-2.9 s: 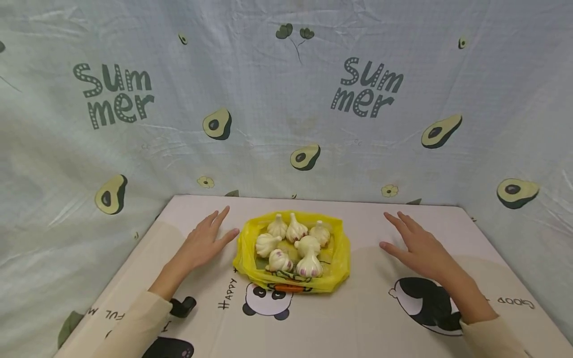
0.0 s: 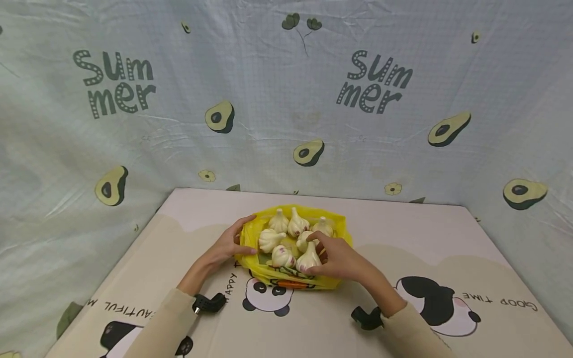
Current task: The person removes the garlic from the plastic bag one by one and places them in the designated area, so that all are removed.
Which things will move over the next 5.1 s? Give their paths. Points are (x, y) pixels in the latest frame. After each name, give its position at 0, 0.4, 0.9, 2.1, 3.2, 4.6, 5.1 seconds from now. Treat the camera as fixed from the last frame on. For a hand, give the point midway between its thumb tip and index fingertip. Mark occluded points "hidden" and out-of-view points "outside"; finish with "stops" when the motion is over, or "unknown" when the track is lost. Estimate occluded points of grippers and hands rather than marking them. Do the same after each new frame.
white garlic bulb: (309, 261) (311, 256) (316, 249) (331, 230) (356, 216) (377, 207) (381, 204)
right hand: (301, 257) (304, 252) (310, 245) (324, 225) (350, 212) (373, 204) (378, 201)

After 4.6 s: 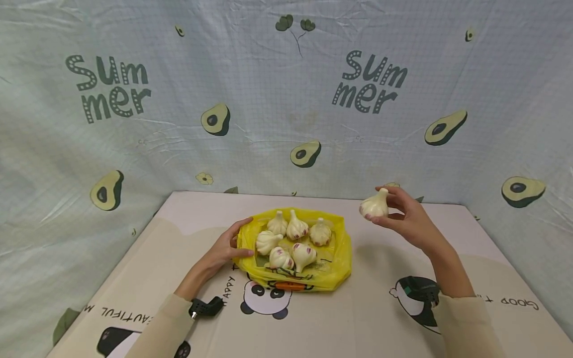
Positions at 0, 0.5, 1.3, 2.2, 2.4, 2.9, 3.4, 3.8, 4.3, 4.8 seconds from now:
white garlic bulb: (374, 207) (378, 204) (378, 209) (369, 218) stops
right hand: (370, 204) (375, 202) (372, 207) (364, 218) (362, 218) (364, 220) (362, 221) (366, 221) (364, 221) (367, 211)

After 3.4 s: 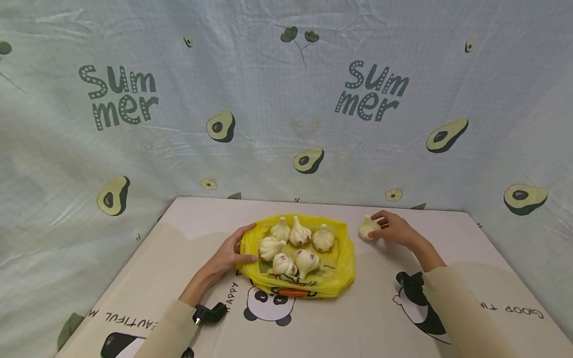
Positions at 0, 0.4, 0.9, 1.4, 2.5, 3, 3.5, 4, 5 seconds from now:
right hand: (365, 227) (368, 227) (367, 227) (369, 216) (320, 220) (316, 228) (314, 232) (315, 239) (311, 244)

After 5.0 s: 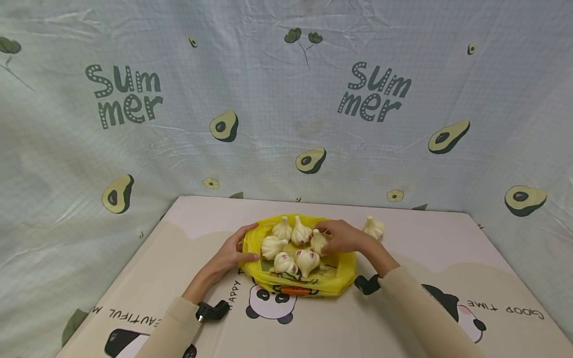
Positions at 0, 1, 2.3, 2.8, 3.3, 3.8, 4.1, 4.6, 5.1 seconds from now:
white garlic bulb: (320, 243) (331, 233) (356, 232) (365, 228) (377, 223) (389, 219) (395, 218) (399, 218) (404, 217)
right hand: (313, 243) (325, 235) (350, 233) (358, 228) (371, 221) (383, 218) (388, 217) (392, 217) (397, 215)

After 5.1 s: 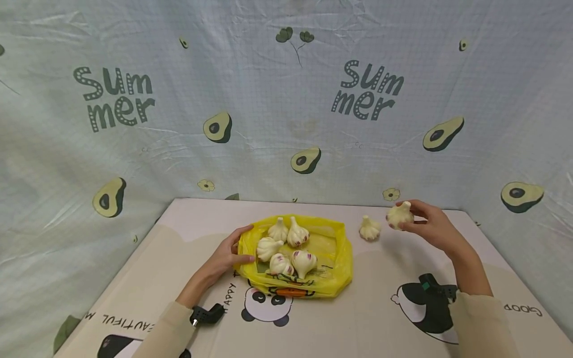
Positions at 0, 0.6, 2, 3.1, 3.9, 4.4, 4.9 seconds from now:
white garlic bulb: (399, 216) (402, 216) (399, 227) stops
right hand: (392, 214) (396, 213) (394, 225) (394, 227) (395, 227) (396, 224) (400, 213)

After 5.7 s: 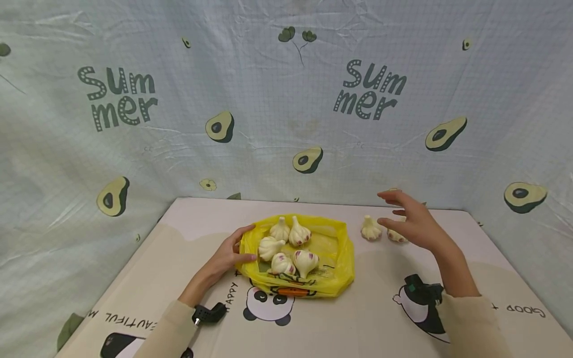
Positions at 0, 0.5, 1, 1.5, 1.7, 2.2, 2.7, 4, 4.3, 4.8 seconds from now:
right hand: (375, 208) (338, 225) (304, 255) (296, 263) (298, 264) (302, 260) (302, 262) (301, 261) (302, 256) (305, 254)

